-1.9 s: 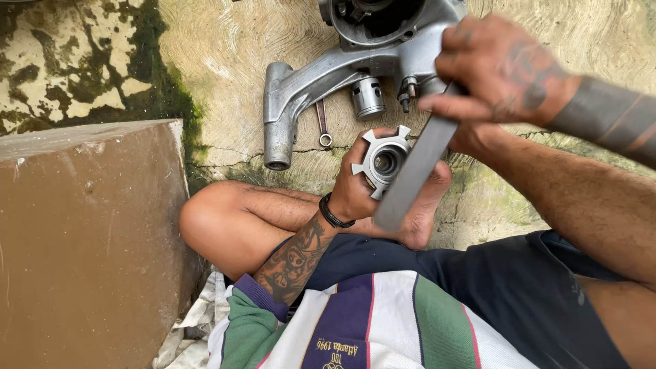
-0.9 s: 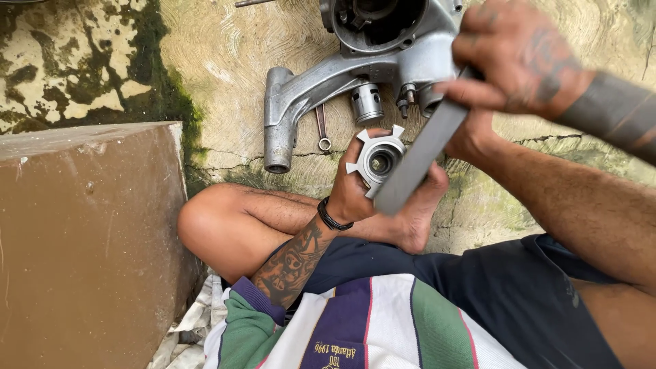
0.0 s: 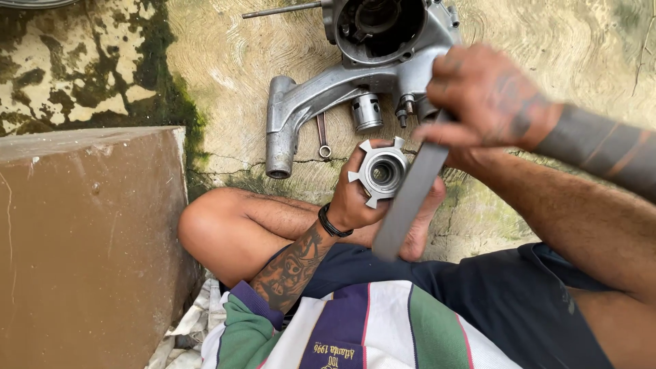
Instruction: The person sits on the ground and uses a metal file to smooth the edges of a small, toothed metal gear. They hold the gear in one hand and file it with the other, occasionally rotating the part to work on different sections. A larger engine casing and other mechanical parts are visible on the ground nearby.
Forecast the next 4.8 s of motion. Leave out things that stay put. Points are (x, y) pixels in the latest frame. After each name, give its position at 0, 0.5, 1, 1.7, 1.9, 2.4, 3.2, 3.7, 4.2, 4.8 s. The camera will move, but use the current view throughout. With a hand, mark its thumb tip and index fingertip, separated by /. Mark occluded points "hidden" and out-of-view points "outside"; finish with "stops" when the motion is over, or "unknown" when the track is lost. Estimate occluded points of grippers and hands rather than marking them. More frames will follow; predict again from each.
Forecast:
flat metal file: (414, 191) (414, 208) (411, 170) (400, 196) (414, 138) (414, 141) (411, 132) (399, 170) (392, 195) (408, 154)
toothed metal gear: (383, 172) (392, 178) (392, 178) (401, 187) (400, 183) (402, 185) (398, 180) (400, 184) (397, 185) (398, 179)
left hand: (399, 198)/(387, 144) (402, 198)/(396, 149) (374, 151)/(399, 151) (414, 206)/(399, 154) (403, 202)/(397, 160) (410, 207)/(406, 160) (411, 201)/(408, 158) (417, 200)/(410, 162) (417, 197)/(416, 164) (418, 204)/(399, 148)
right hand: (417, 137)/(449, 107) (404, 170)/(430, 124) (411, 118)/(450, 91) (398, 145)/(427, 114) (423, 79)/(461, 65) (424, 83)/(464, 69) (425, 72)/(466, 60) (404, 112)/(445, 92) (391, 140)/(426, 111) (420, 94)/(450, 83)

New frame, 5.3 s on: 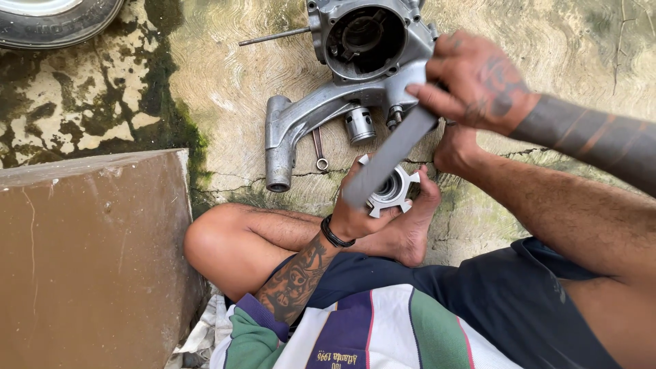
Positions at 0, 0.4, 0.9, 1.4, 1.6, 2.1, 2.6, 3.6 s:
flat metal file: (396, 146) (397, 146) (396, 173) (401, 160) (391, 181) (391, 201) (397, 169) (387, 200)
left hand: (399, 208)/(371, 155) (393, 205)/(374, 156) (398, 205)/(383, 162) (397, 206)/(381, 157) (390, 186)/(383, 160) (399, 200)/(387, 158) (389, 172)/(405, 158) (391, 172)/(409, 162)
right hand: (410, 90)/(443, 88) (411, 89)/(446, 88) (410, 114)/(432, 117) (411, 106)/(435, 111) (403, 121)/(426, 127) (396, 133)/(425, 132) (405, 107)/(433, 109) (394, 126)/(421, 125)

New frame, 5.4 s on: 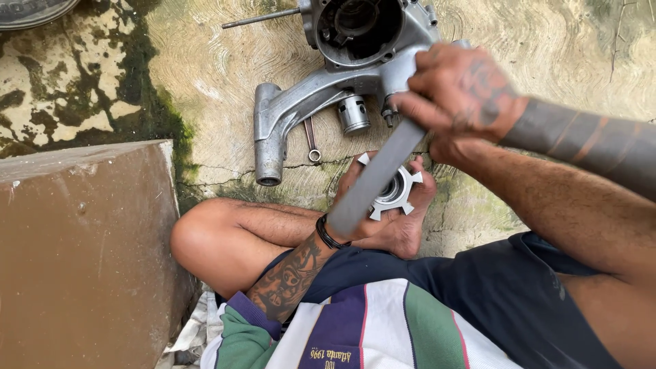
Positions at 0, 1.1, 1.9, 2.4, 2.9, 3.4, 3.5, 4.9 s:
flat metal file: (380, 170) (388, 144) (391, 151) (385, 209) (392, 184) (399, 148) (393, 176) (407, 158)
left hand: (364, 160)/(400, 160) (387, 185)/(395, 167) (400, 209)/(393, 165) (405, 215)/(391, 162) (407, 211)/(391, 160) (402, 213)/(384, 160) stops
right hand: (395, 98)/(424, 101) (420, 118)/(436, 133) (427, 140)/(444, 133) (387, 129)/(414, 124) (398, 116)/(425, 117) (426, 108)/(447, 119) (406, 100)/(439, 109) (417, 96)/(451, 102)

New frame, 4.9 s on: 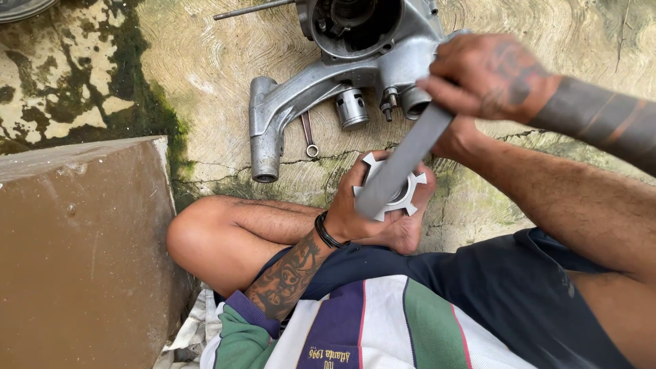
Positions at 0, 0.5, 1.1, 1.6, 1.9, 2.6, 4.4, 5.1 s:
flat metal file: (407, 154) (410, 151) (411, 172) (411, 147) (413, 162) (396, 182) (378, 189) (495, 32)
toothed metal gear: (390, 186) (390, 185) (388, 181) (392, 187) (399, 190) (392, 187) (383, 180) (378, 192)
left hand: (402, 206)/(385, 156) (400, 209)/(387, 155) (400, 201)/(385, 154) (405, 212)/(389, 158) (403, 209)/(396, 160) (399, 206)/(390, 158) (367, 155)/(402, 147) (400, 217)/(379, 162)
right hand: (417, 90)/(452, 95) (427, 73)/(462, 87) (416, 104)/(440, 107) (424, 82)/(456, 91) (417, 93)/(446, 100) (395, 108)/(425, 109) (387, 103)/(419, 106) outside/(591, 32)

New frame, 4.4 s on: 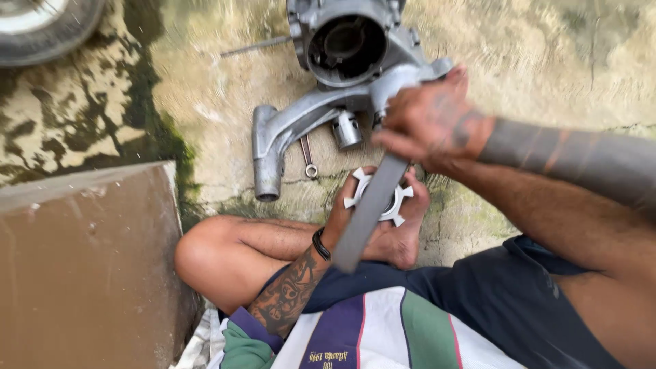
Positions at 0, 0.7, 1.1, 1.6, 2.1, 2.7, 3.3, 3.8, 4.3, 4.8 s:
flat metal file: (373, 205) (466, 65) (590, 68) outside hidden outside (469, 124) (484, 84) (466, 89) (418, 116)
toothed metal gear: (378, 197) (373, 207) (363, 188) (300, 329) outside outside outside (500, 304) (402, 174) (360, 164)
left hand: (362, 174)/(394, 166) (394, 229)/(372, 180) (388, 206)/(363, 167) (341, 333)/(295, 305) outside outside outside (518, 303)/(496, 272) (421, 188)/(390, 153) (386, 172)/(355, 152)
right hand: (377, 127)/(407, 129) (514, 19)/(548, 63) (652, 82)/outside outside outside outside (486, 141)/(467, 123) (495, 107)/(476, 96) (475, 109)/(460, 96) (432, 137)/(419, 123)

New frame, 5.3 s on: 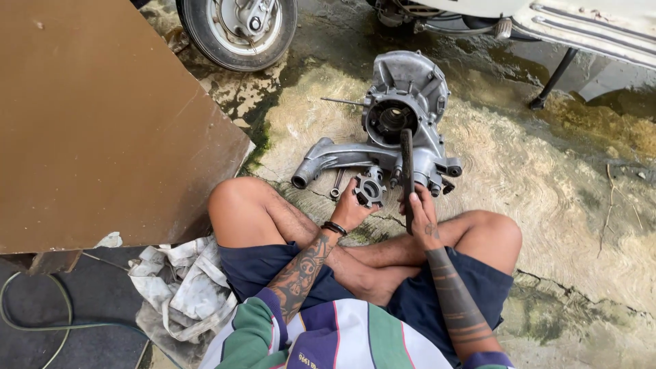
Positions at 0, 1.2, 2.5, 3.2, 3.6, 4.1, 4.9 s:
flat metal file: (408, 177) (378, 187) stops
right hand: (413, 195)/(407, 185) (382, 209)/(384, 186) stops

